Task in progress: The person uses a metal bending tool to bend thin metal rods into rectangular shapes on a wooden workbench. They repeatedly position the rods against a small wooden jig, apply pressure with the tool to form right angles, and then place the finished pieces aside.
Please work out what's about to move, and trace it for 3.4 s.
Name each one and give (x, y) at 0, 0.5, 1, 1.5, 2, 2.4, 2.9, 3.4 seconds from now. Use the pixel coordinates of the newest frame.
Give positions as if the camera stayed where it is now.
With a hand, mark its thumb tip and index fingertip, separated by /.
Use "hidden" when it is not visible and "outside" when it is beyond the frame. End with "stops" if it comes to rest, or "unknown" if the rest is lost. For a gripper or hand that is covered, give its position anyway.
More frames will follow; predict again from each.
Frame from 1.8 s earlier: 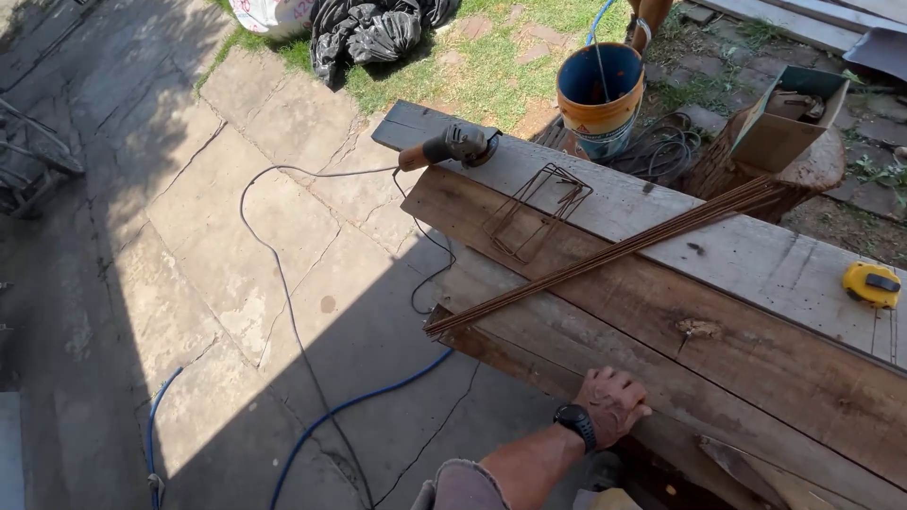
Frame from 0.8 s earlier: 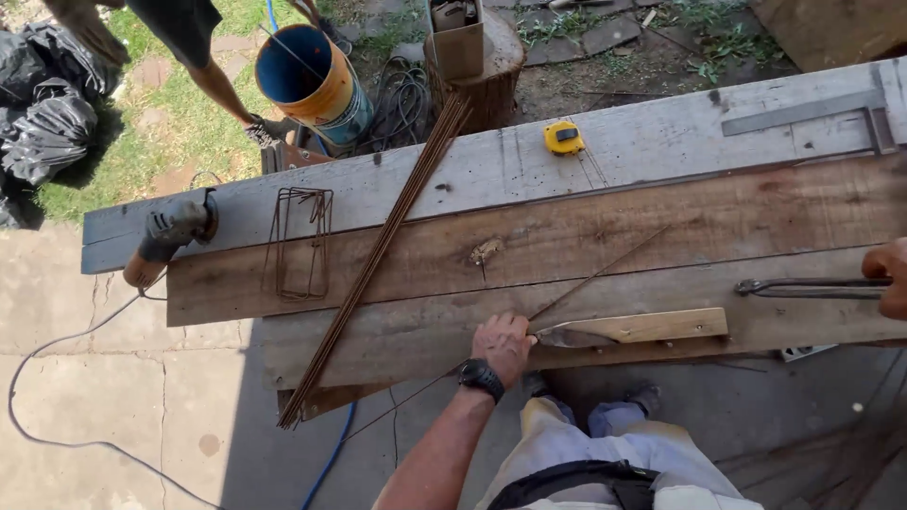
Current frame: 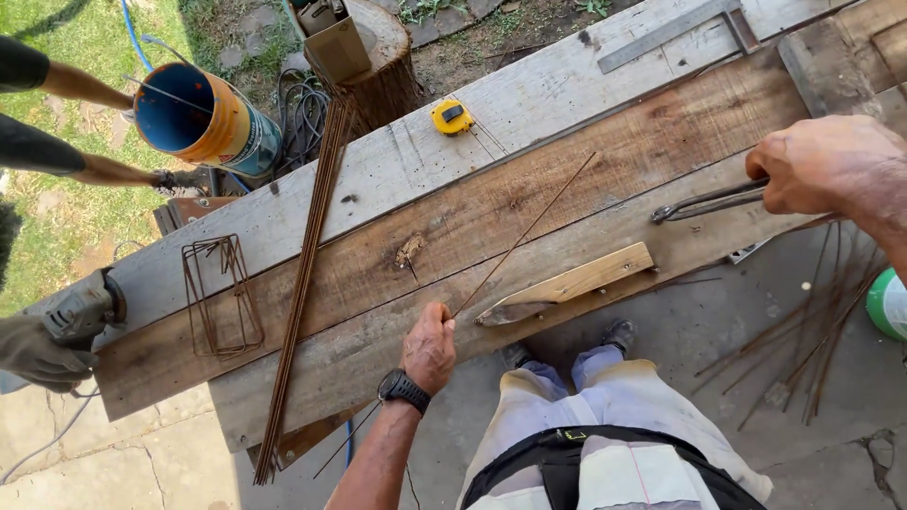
long-handled steel pincers: (723, 198) (727, 198) (722, 201) (751, 214) (772, 247) (773, 265) (754, 271) (743, 315)
thin rusty metal rod: (456, 315) (471, 336) (471, 342) (493, 335) (518, 323) stops
left hand: (446, 322)/(447, 326) (494, 329)/(484, 334) (497, 337)/(486, 335) (561, 318)/(538, 283) (564, 303)/(540, 277) stops
right hand: (780, 187)/(767, 190) (782, 190)/(769, 188) (788, 190)/(773, 193) (810, 229)/(789, 205) (793, 261)/(825, 292) (810, 270)/(780, 284) (784, 268)/(781, 294) (779, 362)/(772, 362)

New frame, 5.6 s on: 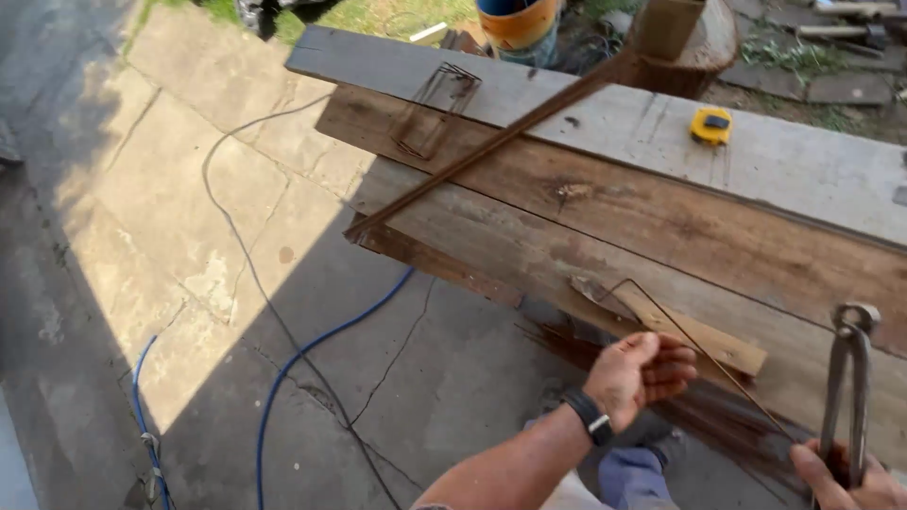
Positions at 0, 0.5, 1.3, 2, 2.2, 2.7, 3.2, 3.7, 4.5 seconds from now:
long-handled steel pincers: hidden (852, 397) (888, 388) (866, 475) (857, 469) (835, 470) (700, 449) (680, 425) (742, 494)
thin rusty metal rod: (716, 366) (758, 398) (817, 404) (804, 425) (800, 421) (799, 417) (751, 412) (736, 413) (742, 416)
left hand: (654, 331)/(675, 340) (617, 327)/(620, 336) (620, 313)/(619, 335) (613, 312)/(621, 334) (612, 311)/(620, 334) (611, 311)/(616, 335) (620, 311)/(626, 337) (620, 314)/(628, 343) (624, 315)/(630, 344)

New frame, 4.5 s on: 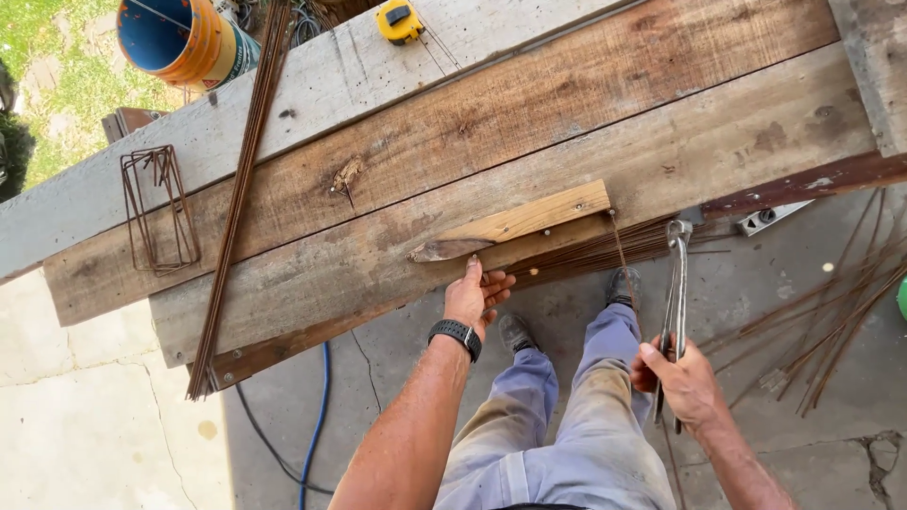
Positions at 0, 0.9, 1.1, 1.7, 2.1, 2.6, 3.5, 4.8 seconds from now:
long-handled steel pincers: (675, 312) (706, 307) (706, 305) (723, 304) (719, 291) (742, 291) (644, 153) (740, 232)
thin rusty metal rod: (621, 255) (622, 258) (621, 257) (631, 254) (628, 248) (636, 250) (585, 222) (568, 232)
left hand: (474, 261)/(500, 280) (462, 258)/(494, 289) (473, 261)/(493, 289) (479, 264)/(493, 278) (486, 271)/(504, 290) (505, 263)/(515, 288) (532, 262)/(557, 282) (538, 242)/(567, 263)
right hand: (648, 349)/(655, 353) (661, 350)/(663, 356) (664, 350)/(668, 357) (693, 339)/(692, 342) (695, 340)/(697, 343) (712, 341)/(716, 342) (689, 193)/(708, 191) (784, 232)/(756, 248)

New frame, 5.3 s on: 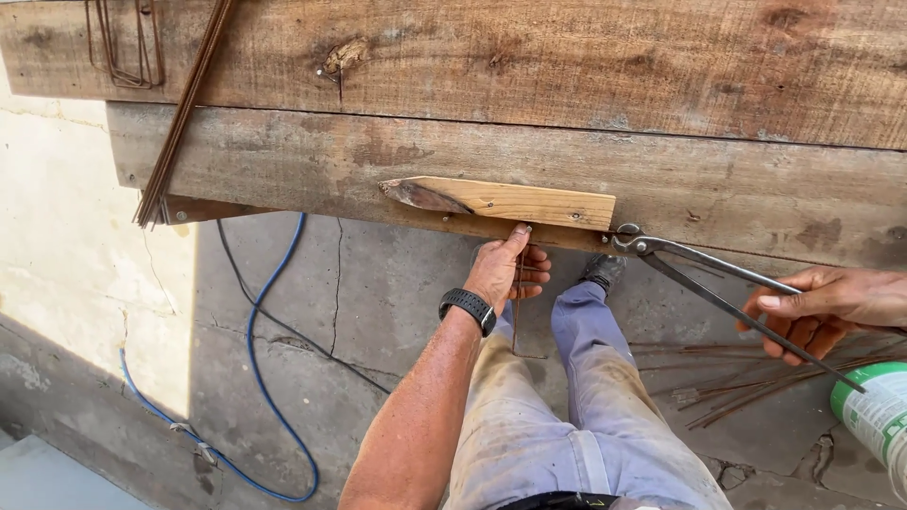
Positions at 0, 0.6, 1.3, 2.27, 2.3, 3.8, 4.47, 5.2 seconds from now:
long-handled steel pincers: (723, 286) (664, 320) (568, 327) (541, 305) (541, 306) (626, 312) (663, 331) (671, 182)
thin rusty metal rod: (556, 228) (558, 226) (565, 228) (564, 228) (563, 228) (572, 233) (576, 232) (518, 275)
left hand: (526, 224)/(544, 255) (526, 224)/(541, 256) (524, 224)/(536, 261) (525, 227)/(535, 265) (524, 226)/(535, 265) (523, 241)/(530, 292) (523, 240)/(530, 292) (422, 235)/(434, 273)
right hand: (758, 306)/(742, 324) (661, 394)/(676, 390) (526, 365)/(528, 366) (478, 346)/(462, 350) (480, 348)/(464, 350) (582, 363)/(583, 362) (587, 381)/(591, 380) (675, 274)/(691, 268)

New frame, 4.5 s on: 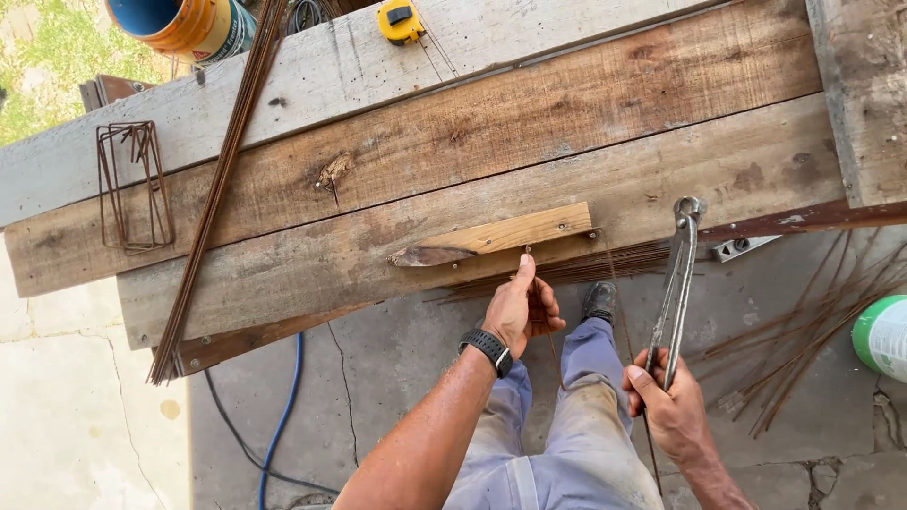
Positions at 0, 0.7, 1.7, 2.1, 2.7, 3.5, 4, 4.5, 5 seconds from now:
long-handled steel pincers: (675, 295) (622, 171) (719, 232) (706, 262) (702, 254) (587, 322) (561, 312) (610, 340) (633, 256)
thin rusty metal rod: (567, 237) (534, 286) (532, 278) stops
left hand: (526, 255)/(550, 298) (440, 279)/(461, 308) (454, 269)/(480, 288) (455, 266)/(480, 288) (453, 266)/(481, 285) (454, 267)/(480, 291) stops
right hand: (633, 369)/(637, 367) (660, 237)/(669, 231) (752, 264)/(746, 273) (746, 269)/(716, 283) (733, 264)/(742, 297) (546, 380)/(548, 376) (512, 359)/(516, 355) (595, 389)/(575, 365) (613, 301)/(617, 307)

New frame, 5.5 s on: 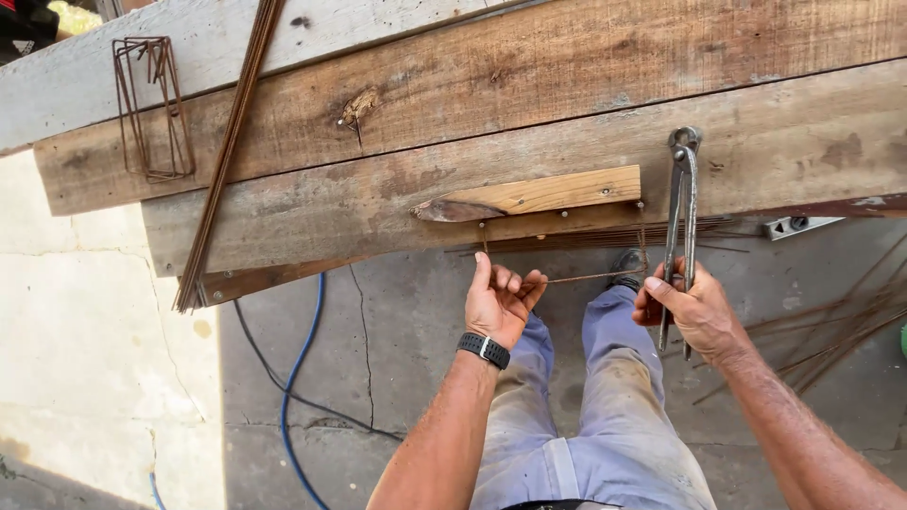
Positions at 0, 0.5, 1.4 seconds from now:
long-handled steel pincers: (680, 234) (685, 235) (739, 197)
thin rusty metal rod: (563, 246) (562, 246) (583, 262)
right hand: (647, 275)/(654, 273) (651, 276)/(656, 274) (701, 289)/(708, 270)

